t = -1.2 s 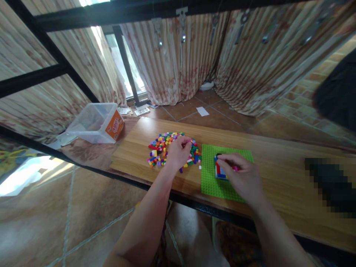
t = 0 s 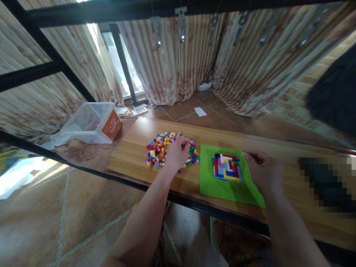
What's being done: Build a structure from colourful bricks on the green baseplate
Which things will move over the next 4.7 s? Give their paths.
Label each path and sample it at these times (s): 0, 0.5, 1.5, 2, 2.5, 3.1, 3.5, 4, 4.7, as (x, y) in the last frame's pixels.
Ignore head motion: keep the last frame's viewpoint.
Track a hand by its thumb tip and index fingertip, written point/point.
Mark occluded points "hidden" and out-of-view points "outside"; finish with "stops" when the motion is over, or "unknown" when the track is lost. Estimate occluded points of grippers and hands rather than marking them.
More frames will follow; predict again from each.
small white brick: (243, 153) (237, 156) (236, 157) hidden hidden hidden hidden hidden hidden
small green brick: hidden hidden hidden hidden hidden hidden hidden (188, 160) (201, 155)
left hand: (188, 144)/(192, 145) (190, 146)/(194, 145) (211, 161)/(214, 158) (224, 183)/(220, 154) (209, 170)/(214, 151) (182, 140)/(183, 135) (179, 139)/(179, 134) (184, 142)/(185, 139) (202, 160)/(201, 153)
right hand: (244, 154)/(241, 153) (238, 158)/(235, 156) (236, 158)/(235, 157) (239, 157)/(236, 157) unknown

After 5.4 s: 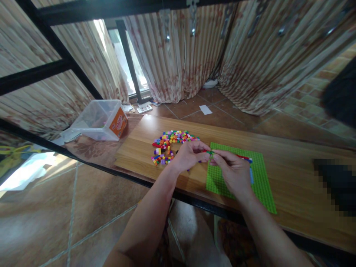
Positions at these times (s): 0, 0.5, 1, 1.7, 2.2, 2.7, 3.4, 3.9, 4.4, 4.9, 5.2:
left hand: (214, 158)/(210, 153) (210, 153)/(205, 149) (207, 152)/(206, 150) (214, 155)/(211, 152) (202, 155)/(205, 150) (205, 156)/(207, 152) (212, 154)/(210, 151) (212, 150)/(210, 150) (211, 149)/(210, 149) (210, 148)/(210, 147) (206, 142)/(206, 143)
right hand: (214, 155)/(213, 152) (207, 158)/(205, 156) (210, 156)/(207, 155) (214, 154)/(213, 152) (205, 161)/(202, 163) (208, 155)/(206, 152) (210, 153)/(209, 151) (210, 152)/(209, 150) (211, 151)/(210, 150) (213, 151)/(212, 150) (214, 151)/(213, 149)

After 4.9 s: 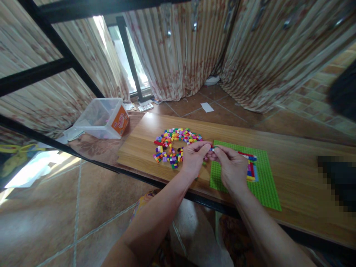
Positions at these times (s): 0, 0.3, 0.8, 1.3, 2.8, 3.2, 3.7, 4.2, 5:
small blue brick: hidden hidden (203, 155) (213, 152) (223, 160) (224, 159) (224, 160) (224, 155) hidden
left hand: (212, 145)/(212, 144) (207, 140)/(207, 140) (199, 138)/(202, 137) (215, 145)/(215, 146) (225, 154)/(225, 155) (227, 155)/(226, 156) (228, 155)/(226, 156) (224, 150)/(227, 154) (228, 156)/(229, 153)
right hand: (215, 148)/(214, 147) (215, 148)/(215, 146) (206, 157)/(203, 153) (219, 152)/(213, 145) (247, 158)/(241, 155) (255, 154)/(255, 151) (244, 155)/(242, 153) (250, 152)/(246, 151) (258, 151)/(253, 151)

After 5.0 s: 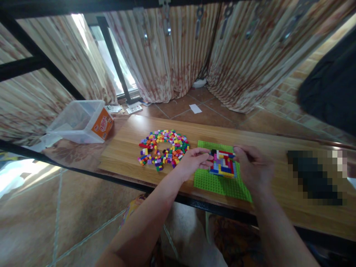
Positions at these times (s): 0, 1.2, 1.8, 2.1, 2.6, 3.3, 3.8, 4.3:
small lime green brick: hidden hidden hidden hidden hidden hidden (214, 160) (239, 155)
left hand: (210, 156)/(211, 153) (208, 158)/(210, 156) (207, 157)/(209, 156) (205, 156)/(206, 155) (183, 152)/(187, 150) (189, 160)/(192, 161) (212, 162)/(216, 160) (218, 161)/(222, 155)
right hand: (235, 149)/(231, 150) (233, 158)/(231, 155) (228, 153)/(227, 153) (228, 154)/(227, 154) (233, 153)/(231, 154) (240, 148)/(237, 149) (216, 161)/(214, 159) (239, 157)/(236, 154)

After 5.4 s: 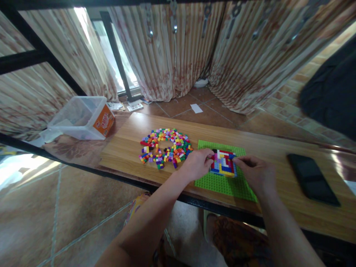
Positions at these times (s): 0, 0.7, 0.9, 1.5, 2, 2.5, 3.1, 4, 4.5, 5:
small dark blue brick: (195, 154) (195, 154) (195, 154) (195, 154) (195, 154) (195, 154) (200, 151) (211, 155) (212, 154) (214, 154)
left hand: (211, 161)/(215, 159) (215, 165)/(216, 158) (215, 164)/(218, 158) (175, 150)/(183, 146) (184, 155)/(186, 154) (190, 155)/(192, 152) (200, 156)/(203, 153) (210, 159)/(211, 156) (212, 159)/(213, 154) (212, 156)/(213, 158)
right hand: (235, 159)/(235, 161) (242, 154)/(240, 157) (249, 151)/(243, 154) (230, 157)/(230, 150) (222, 157)/(223, 152) (222, 157)/(223, 152) (226, 156)/(226, 152) stops

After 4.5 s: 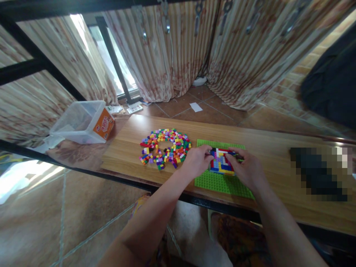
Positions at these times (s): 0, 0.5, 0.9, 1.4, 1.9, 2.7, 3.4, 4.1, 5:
small pink brick: hidden hidden hidden hidden hidden (174, 164) (200, 154) (225, 153) (218, 153)
left hand: (212, 157)/(213, 152) (212, 154)/(213, 157) (213, 151)/(212, 156) (210, 150)/(210, 157) (180, 132)/(183, 139) (178, 135)/(179, 140) (203, 154)/(200, 156) (201, 151)/(200, 152) (199, 151)/(201, 152)
right hand: (227, 154)/(227, 150) (227, 154)/(226, 150) (227, 155)/(226, 150) (226, 155)/(226, 150) (207, 160)/(204, 158) (176, 166)/(177, 166) (201, 155)/(198, 155) (229, 155)/(223, 154) (222, 155)/(219, 154)

